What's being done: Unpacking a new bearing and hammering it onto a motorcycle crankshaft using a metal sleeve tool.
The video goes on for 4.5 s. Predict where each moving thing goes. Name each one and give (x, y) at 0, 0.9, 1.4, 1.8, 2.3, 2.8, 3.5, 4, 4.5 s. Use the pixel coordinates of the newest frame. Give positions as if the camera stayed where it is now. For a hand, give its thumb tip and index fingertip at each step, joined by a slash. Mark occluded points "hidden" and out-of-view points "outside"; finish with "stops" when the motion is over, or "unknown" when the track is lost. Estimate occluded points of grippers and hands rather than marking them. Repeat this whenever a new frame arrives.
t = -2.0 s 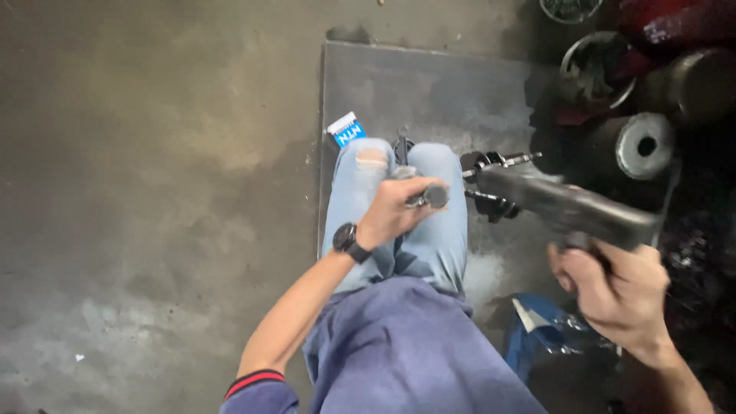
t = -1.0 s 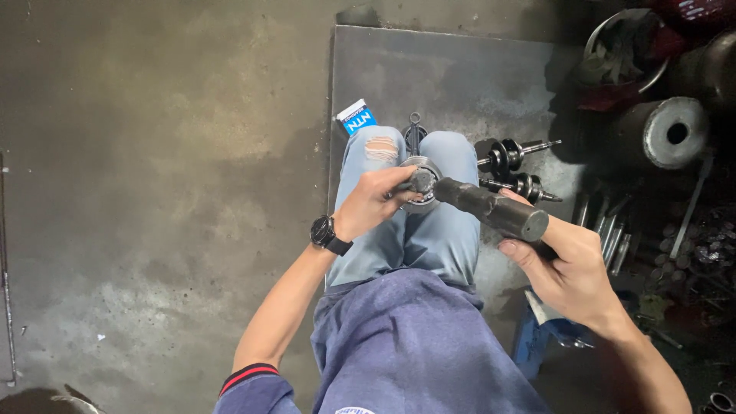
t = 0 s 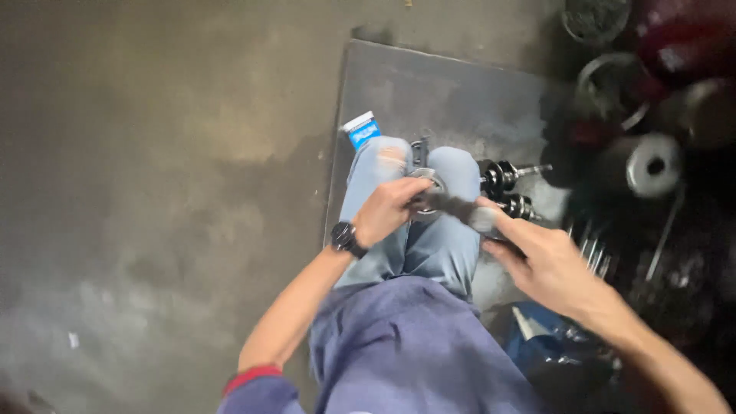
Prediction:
T-shaped steel hammer: (462, 212) (585, 225) (553, 222) (503, 212) (496, 232) (636, 223) (515, 212) (468, 198) (457, 220)
cylindrical metal sleeve tool: (422, 198) (457, 192) (452, 194) (447, 200) (451, 212) (412, 191) (428, 193) (417, 195) (419, 203)
left hand: (413, 206)/(429, 192) (470, 206)/(465, 196) (465, 208)/(464, 192) (458, 209)/(470, 193) (461, 216)/(468, 197) (416, 200)/(427, 186) (430, 205)/(436, 187) (426, 206)/(434, 184) (423, 209)/(432, 196)
right hand: (490, 252)/(487, 213) (581, 263)/(575, 252) (555, 260)/(551, 241) (517, 248)/(525, 202) (516, 268)/(522, 252) (600, 246)/(594, 228) (521, 246)/(520, 213) (486, 229)/(486, 208) (487, 256)/(484, 222)

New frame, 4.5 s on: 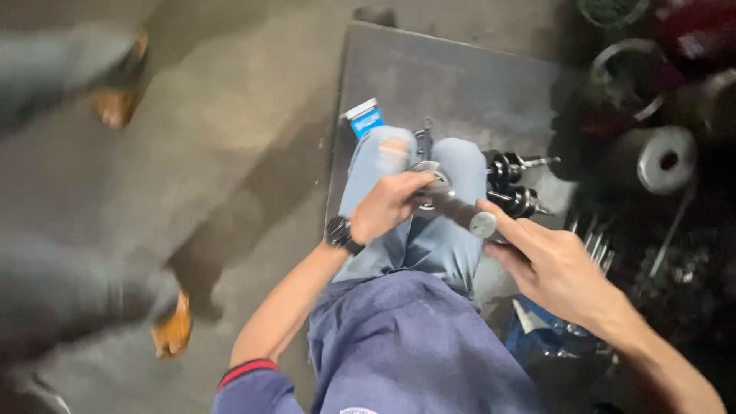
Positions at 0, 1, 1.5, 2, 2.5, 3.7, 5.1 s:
T-shaped steel hammer: (462, 214) (599, 212) (579, 221) (586, 233) (593, 248) (529, 230) (620, 219)
cylindrical metal sleeve tool: (422, 194) (462, 184) (460, 188) (460, 193) (464, 200) (436, 193) (465, 188)
left hand: (426, 200)/(436, 187) (465, 194)/(473, 189) (465, 196)/(471, 191) (466, 203)/(470, 186) (477, 206)/(485, 187) (433, 204)/(441, 187) (462, 195)/(479, 189)
right hand: (492, 252)/(491, 216) (595, 249)/(586, 250) (574, 257)/(565, 262) (677, 280)/(688, 274) (589, 288)/(586, 260) (530, 267)/(533, 239) (603, 254)/(592, 250)

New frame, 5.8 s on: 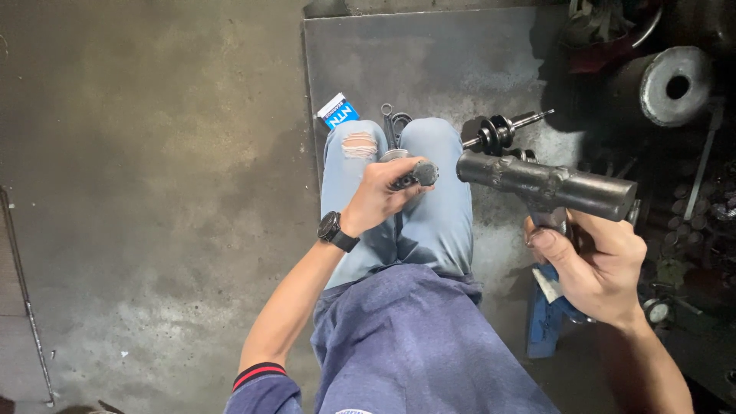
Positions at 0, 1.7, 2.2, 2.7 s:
T-shaped steel hammer: (546, 190) hidden (517, 179) (597, 165)
cylindrical metal sleeve tool: (419, 176) (380, 178) (385, 179) (387, 178)
left hand: (428, 187)/(429, 170) (381, 188)/(389, 167) (385, 189)/(391, 173) (388, 189)/(391, 173)

